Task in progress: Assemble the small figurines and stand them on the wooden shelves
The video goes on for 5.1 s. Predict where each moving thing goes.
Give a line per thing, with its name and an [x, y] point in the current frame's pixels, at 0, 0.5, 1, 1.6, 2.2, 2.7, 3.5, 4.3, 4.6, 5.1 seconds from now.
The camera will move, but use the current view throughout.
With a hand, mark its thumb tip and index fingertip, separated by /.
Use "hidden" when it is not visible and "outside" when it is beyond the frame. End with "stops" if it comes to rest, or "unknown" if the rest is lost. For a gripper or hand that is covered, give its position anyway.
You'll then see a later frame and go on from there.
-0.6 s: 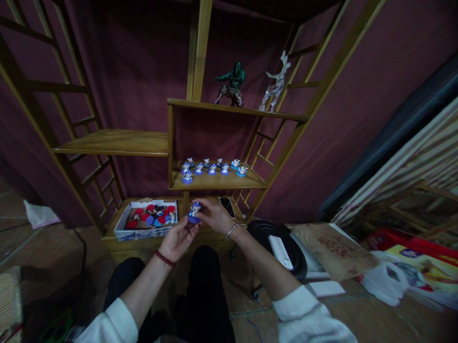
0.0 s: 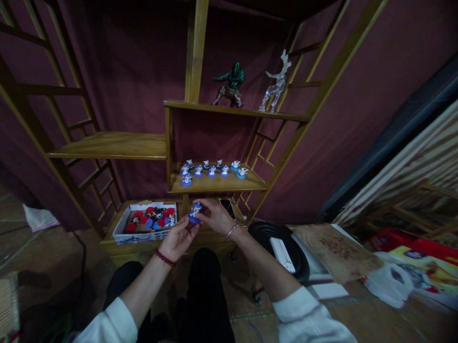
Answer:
small purple and white figurine on a round base: [195, 213] [195, 212] [195, 212] [197, 214] [197, 223] [195, 227] [192, 226] [192, 227] [192, 223] [194, 219]
left hand: [190, 219]/[193, 216] [190, 220]/[190, 216] [190, 220]/[190, 214] [194, 223]/[193, 215] [193, 228]/[193, 220] [193, 231]/[194, 223] [189, 227]/[192, 222] stops
right hand: [196, 215]/[193, 203] [195, 223]/[193, 203] [195, 224]/[195, 204] [195, 226]/[196, 206] [198, 226]/[195, 218] [198, 227]/[196, 222] unknown

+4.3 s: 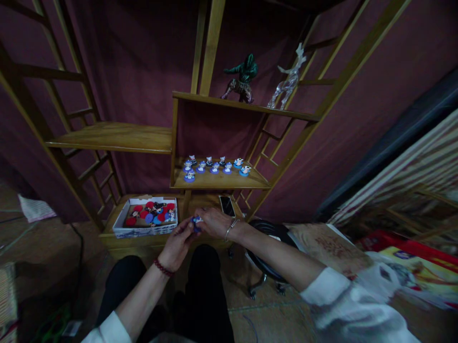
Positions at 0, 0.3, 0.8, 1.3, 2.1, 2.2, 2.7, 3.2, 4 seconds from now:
small purple and white figurine on a round base: [196, 223] [195, 219] [198, 215] [201, 213] [201, 212] [202, 212] [206, 209] [209, 202] [213, 187]
left hand: [193, 224]/[194, 218] [190, 222]/[191, 216] [194, 222]/[194, 214] [198, 221]/[198, 213] [199, 219]/[198, 213] [199, 218]/[198, 213] [204, 215]/[202, 209] [207, 208]/[205, 202] [207, 203]/[209, 190]
right hand: [199, 223]/[195, 219] [197, 223]/[192, 213] [199, 217]/[197, 210] [202, 219]/[200, 207] [202, 220]/[202, 208] [202, 221]/[202, 208] [204, 219]/[204, 207] [207, 212]/[208, 198] [211, 195]/[214, 183]

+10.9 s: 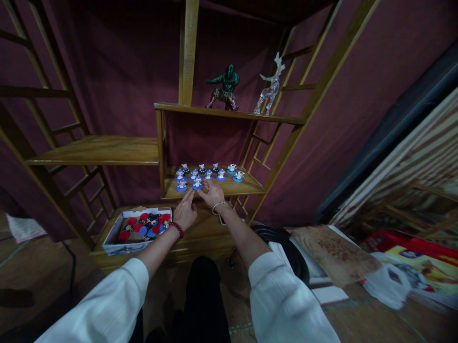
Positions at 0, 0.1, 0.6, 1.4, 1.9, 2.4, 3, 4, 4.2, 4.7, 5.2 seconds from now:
left hand: [193, 206]/[196, 189] [193, 206]/[196, 189] [192, 207]/[195, 190] [196, 205]/[193, 191] [196, 205]/[193, 190] [195, 205]/[195, 189] [195, 204]/[196, 188] [194, 212]/[195, 191] [194, 215]/[195, 194] [195, 220]/[197, 212] [181, 240]/[183, 236]
right hand: [197, 191]/[201, 180] [198, 191]/[201, 180] [199, 191]/[202, 180] [198, 191]/[202, 181] [199, 191]/[202, 181] [199, 191]/[202, 180] [199, 190]/[201, 182] [203, 191]/[204, 184] [202, 199]/[202, 190] [199, 214]/[193, 207] [184, 234]/[177, 232]

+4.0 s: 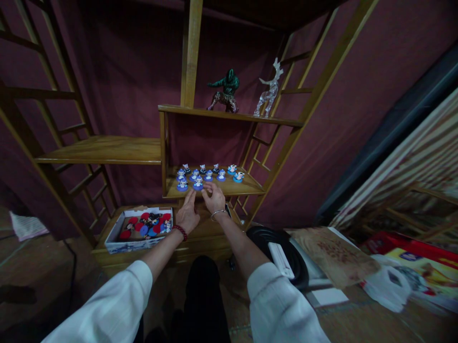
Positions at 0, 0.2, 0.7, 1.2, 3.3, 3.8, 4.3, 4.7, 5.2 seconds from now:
left hand: [194, 211]/[195, 191] [194, 213]/[195, 193] [196, 219]/[198, 210] [181, 238]/[184, 234] unknown
right hand: [204, 191]/[205, 184] [203, 198]/[203, 189] [199, 213]/[194, 206] [185, 233]/[177, 230] unknown

